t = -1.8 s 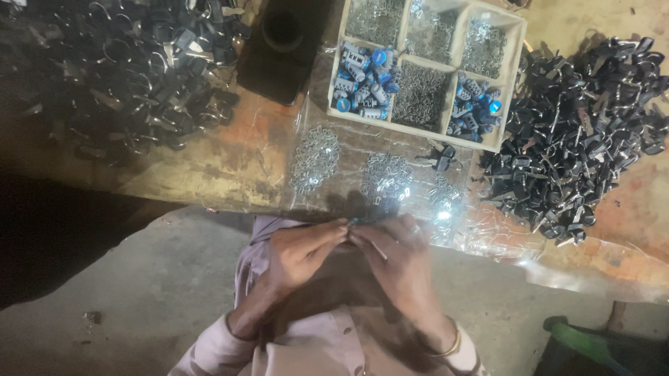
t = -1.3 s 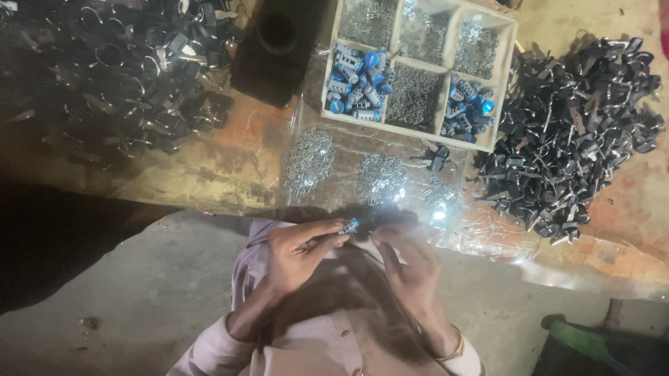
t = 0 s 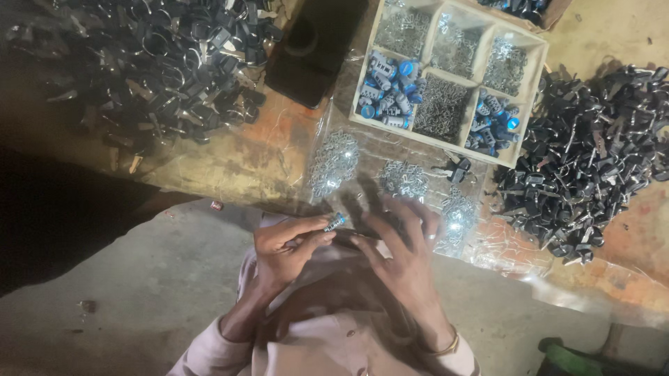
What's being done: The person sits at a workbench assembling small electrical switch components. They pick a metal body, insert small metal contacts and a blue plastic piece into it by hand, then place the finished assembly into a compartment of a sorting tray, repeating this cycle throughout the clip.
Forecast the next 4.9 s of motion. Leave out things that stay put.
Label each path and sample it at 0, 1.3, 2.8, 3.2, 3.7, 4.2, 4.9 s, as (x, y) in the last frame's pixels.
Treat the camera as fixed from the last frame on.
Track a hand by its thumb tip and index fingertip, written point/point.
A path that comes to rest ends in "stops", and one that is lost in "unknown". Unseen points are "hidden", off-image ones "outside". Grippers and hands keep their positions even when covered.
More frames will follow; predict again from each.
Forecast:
grey lock cylinder with blue cap: (334, 222) (352, 217) (375, 248) (394, 245) (381, 250) (377, 252) (366, 258)
left hand: (326, 234)/(322, 221) (341, 230)/(342, 218) (362, 265)/(363, 251) (376, 263)/(379, 248) (378, 261)/(378, 245) (369, 253)/(371, 242) (361, 257)/(330, 258)
right hand: (354, 236)/(361, 214) (357, 230)/(359, 220) (379, 259)/(382, 236) (399, 257)/(402, 233) (396, 257)/(395, 238) (385, 258)/(382, 234) (454, 193)/(461, 173)

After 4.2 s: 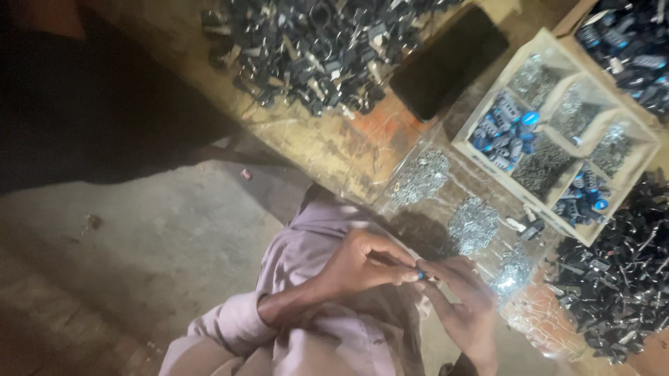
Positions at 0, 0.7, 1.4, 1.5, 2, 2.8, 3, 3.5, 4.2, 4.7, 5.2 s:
grey lock cylinder with blue cap: (417, 275) (404, 276) (405, 269) (405, 269) hidden hidden hidden hidden hidden hidden hidden
black-headed key: (531, 228) (544, 230) (451, 284) (446, 282) (531, 268) hidden hidden hidden hidden hidden hidden
grey lock cylinder with blue cap: hidden hidden hidden hidden hidden hidden hidden hidden (533, 164) (523, 159) (520, 170)
left hand: (409, 273)/(413, 264) (399, 274)/(370, 263) (400, 263)/(368, 249) (399, 263)/(368, 249) (376, 318)/(371, 295) (454, 235)/(452, 225) (516, 207)/(516, 195) (520, 184)/(530, 183) (529, 162)/(539, 154) (512, 164)/(526, 148) (503, 179)/(518, 161)
right hand: (420, 283)/(426, 260) (509, 248)/(525, 232) (439, 290)/(446, 280) (433, 290)/(435, 280) (496, 301)/(489, 280) (596, 288)/(610, 285) (580, 289)/(599, 284) (596, 302)/(607, 292) (506, 243)/(521, 231) (517, 184)/(525, 179) (534, 182)/(546, 177)

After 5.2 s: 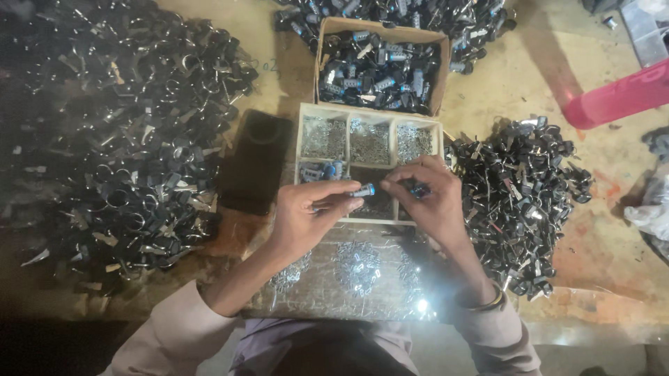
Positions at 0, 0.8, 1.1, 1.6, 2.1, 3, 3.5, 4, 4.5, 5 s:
grey lock cylinder with blue cap: (363, 191) (361, 201) (358, 204) (364, 197) (364, 193) (360, 204) (362, 203) (366, 198) (358, 205) (361, 208)
left hand: (355, 205)/(357, 186) (356, 209)/(357, 193) (354, 212)/(353, 196) (355, 208)/(356, 195) (358, 205)/(356, 189) (356, 212)/(355, 196) (359, 214)/(356, 197) (358, 211)/(357, 195) (356, 214)/(353, 199) (359, 217)/(355, 201)
right hand: (387, 187)/(391, 180) (373, 201)/(367, 195) (370, 203)/(364, 197) (381, 198)/(373, 184) (384, 191)/(387, 185) (370, 206)/(366, 197) (372, 201)/(371, 195) (383, 196)/(380, 189) (373, 204)/(369, 198) (372, 208)/(366, 202)

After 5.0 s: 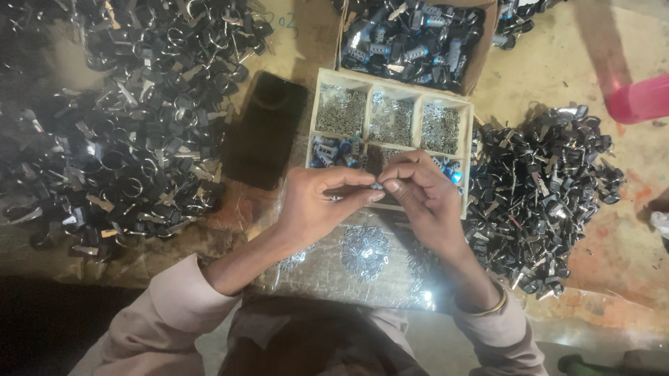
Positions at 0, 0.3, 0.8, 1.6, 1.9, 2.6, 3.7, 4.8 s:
right hand: (388, 186)/(382, 180) (403, 174)/(408, 168) (387, 187)/(384, 176) (386, 191)/(383, 182) (389, 193)/(383, 183) (388, 190)/(380, 176) (388, 183)/(386, 178) (395, 176)/(393, 170)

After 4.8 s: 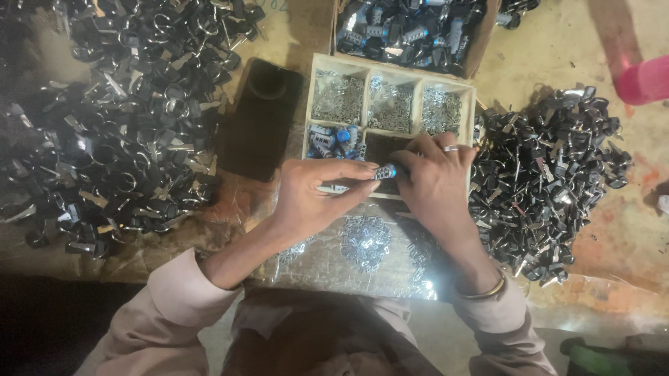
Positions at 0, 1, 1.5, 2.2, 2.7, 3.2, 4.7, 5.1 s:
grey lock cylinder with blue cap: (384, 172) (380, 175) (384, 173) (348, 219) (327, 277) (339, 271) (305, 264) (315, 267)
left hand: (370, 185)/(371, 171) (370, 185)/(371, 171) (370, 184)/(370, 170) (332, 228)/(330, 213) (319, 291)/(317, 273) (328, 283)/(326, 268) (300, 280)/(295, 265) (308, 281)/(303, 268)
right hand: (396, 164)/(394, 157) (393, 177)/(388, 165) (408, 159)/(407, 139) (386, 265)/(394, 249) (386, 305)/(378, 288) (355, 280)/(361, 271) (324, 288)/(317, 251) (355, 291)/(348, 276)

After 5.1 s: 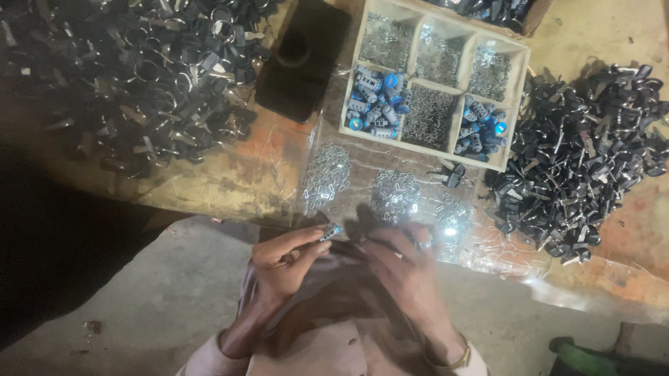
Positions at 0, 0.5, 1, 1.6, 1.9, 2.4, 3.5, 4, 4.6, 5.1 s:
grey lock cylinder with blue cap: (330, 232) (347, 236) (348, 233) (353, 235) (358, 242) (346, 237) (355, 234) (327, 226) (360, 237) (357, 243)
left hand: (322, 246)/(319, 232) (338, 247)/(336, 233) (340, 245)/(339, 232) (339, 248)/(340, 233) (347, 253)/(347, 245) (338, 249)/(333, 236) (341, 248)/(345, 236) (318, 241)/(316, 227) (347, 249)/(350, 232) (346, 254)/(346, 239)
right hand: (369, 259)/(366, 242) (384, 246)/(379, 230) (375, 246)/(371, 233) (363, 247)/(367, 234) (364, 254)/(373, 243) (374, 254)/(389, 230) (363, 247)/(371, 235) (350, 243)/(349, 233) (370, 248)/(375, 237) (377, 253)/(389, 232)

